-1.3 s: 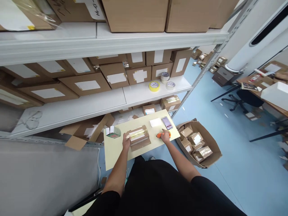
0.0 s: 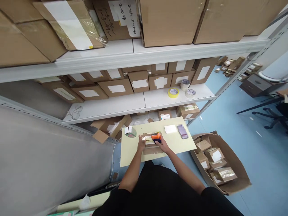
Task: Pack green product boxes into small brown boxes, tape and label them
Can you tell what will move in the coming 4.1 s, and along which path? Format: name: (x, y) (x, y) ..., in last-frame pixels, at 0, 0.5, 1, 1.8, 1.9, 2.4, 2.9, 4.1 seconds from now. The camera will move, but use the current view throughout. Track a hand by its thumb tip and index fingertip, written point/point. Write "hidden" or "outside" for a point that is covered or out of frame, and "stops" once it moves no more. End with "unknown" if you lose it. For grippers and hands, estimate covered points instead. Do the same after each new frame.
orange tape dispenser: (157, 138) (157, 139) (157, 139) (157, 139) (156, 140) (153, 139) (153, 139) (176, 138)
left hand: (145, 139)/(139, 134) (153, 142)/(153, 136) (146, 133)/(147, 133) unknown

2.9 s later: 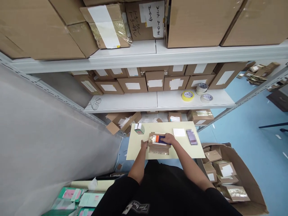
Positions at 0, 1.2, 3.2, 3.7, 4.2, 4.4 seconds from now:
small brown cardboard box: (158, 145) (161, 142) (160, 136) stops
orange tape dispenser: (160, 139) (184, 142) (185, 148) stops
left hand: (150, 140)/(148, 136) (154, 147)/(156, 134) (148, 134)/(147, 130) (152, 144)/(149, 136) (150, 144)/(149, 135) (156, 143)/(159, 139)
right hand: (160, 139)/(164, 139) (182, 142)/(188, 141) (172, 137)/(171, 137) (168, 143)/(169, 137) (172, 145)/(171, 135) (161, 142)/(157, 139)

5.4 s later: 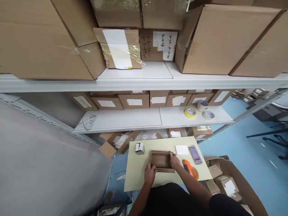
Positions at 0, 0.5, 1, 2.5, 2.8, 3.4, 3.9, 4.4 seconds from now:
small brown cardboard box: (162, 161) (162, 167) outside hidden hidden hidden hidden hidden
left hand: (155, 172)/(156, 170) (156, 177)/(156, 176) outside unknown

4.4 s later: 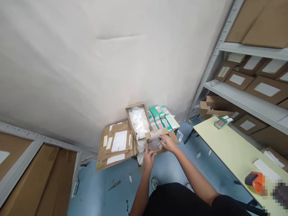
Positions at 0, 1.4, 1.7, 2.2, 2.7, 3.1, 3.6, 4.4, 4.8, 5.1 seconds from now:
small brown cardboard box: (159, 142) (243, 134) (242, 132) (242, 132) (242, 132) (242, 132) (241, 135) (239, 146) (214, 147) (172, 145)
green product box: (222, 122) (222, 122) (222, 122) (216, 117) (225, 126) (235, 143) (231, 143) (221, 148) (201, 149) (170, 147)
clear plastic packing wrap: (155, 143) (240, 135) (241, 134) (239, 133) (239, 133) hidden hidden hidden hidden hidden
left hand: (155, 153)/(155, 152) (224, 137)/(225, 136) (223, 127)/(225, 126) (223, 114)/(220, 110) (227, 113)/(227, 110) (234, 128)/(234, 127) (221, 137)/(224, 136) (217, 146)/(216, 149) (198, 154)/(198, 157) (166, 155)/(167, 158)
right hand: (161, 142)/(158, 137) (245, 139)/(249, 135) (239, 123)/(238, 123) (228, 114)/(224, 114) (242, 125)/(243, 127) (255, 144)/(261, 147) (245, 142)/(250, 144) (248, 162)/(249, 155) (227, 156)/(223, 148) (186, 146)/(184, 139)

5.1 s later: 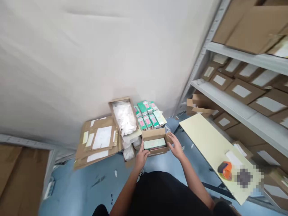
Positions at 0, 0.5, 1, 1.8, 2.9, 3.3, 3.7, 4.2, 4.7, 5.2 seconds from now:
small brown cardboard box: (155, 142) (127, 151) (125, 148) hidden (159, 134) (203, 140) (218, 138) (212, 132) stops
green product box: (154, 143) (130, 152) (128, 149) hidden (158, 137) (200, 142) (213, 139) (210, 133) (210, 135) hidden
white plastic packing wrap: hidden (125, 132) (123, 133) (123, 126) (158, 135) (202, 141) (215, 137) (211, 131) stops
left hand: (149, 153)/(150, 155) (122, 161)/(124, 163) (120, 158)/(123, 160) unknown
right hand: (168, 143)/(167, 136) (130, 136)/(129, 128) (129, 133)/(126, 131) (128, 120)/(129, 121) (168, 137)/(167, 130) (214, 148)/(217, 142) (225, 151)/(230, 146) (221, 143)/(226, 141) (219, 142)/(221, 143) (218, 142)/(220, 144)

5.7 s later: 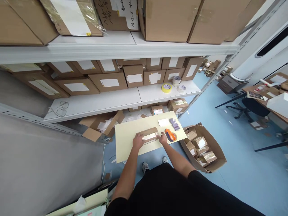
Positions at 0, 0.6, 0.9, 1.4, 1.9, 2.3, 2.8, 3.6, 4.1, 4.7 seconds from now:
small brown cardboard box: (148, 136) (156, 133) stops
orange tape dispenser: (171, 135) (169, 133) (169, 133) (163, 132) (163, 134) (167, 136) (168, 131) (170, 132) (163, 132) (161, 133)
left hand: (143, 139)/(143, 133) (152, 143)/(153, 133) (152, 145)/(153, 133) (152, 145)/(154, 133) (156, 130)/(158, 128) (165, 135)/(166, 134) (168, 129)/(169, 130) (151, 126)/(151, 127) (142, 133)/(141, 136) (144, 136)/(144, 139)
right hand: (157, 134)/(160, 132) (170, 136)/(170, 135) (168, 135)/(169, 134) (163, 134)/(164, 133) (163, 139)/(163, 136) (167, 141)/(167, 138) (170, 136)/(169, 133) (174, 134)/(172, 131) (165, 132)/(166, 130) (162, 132)/(164, 130)

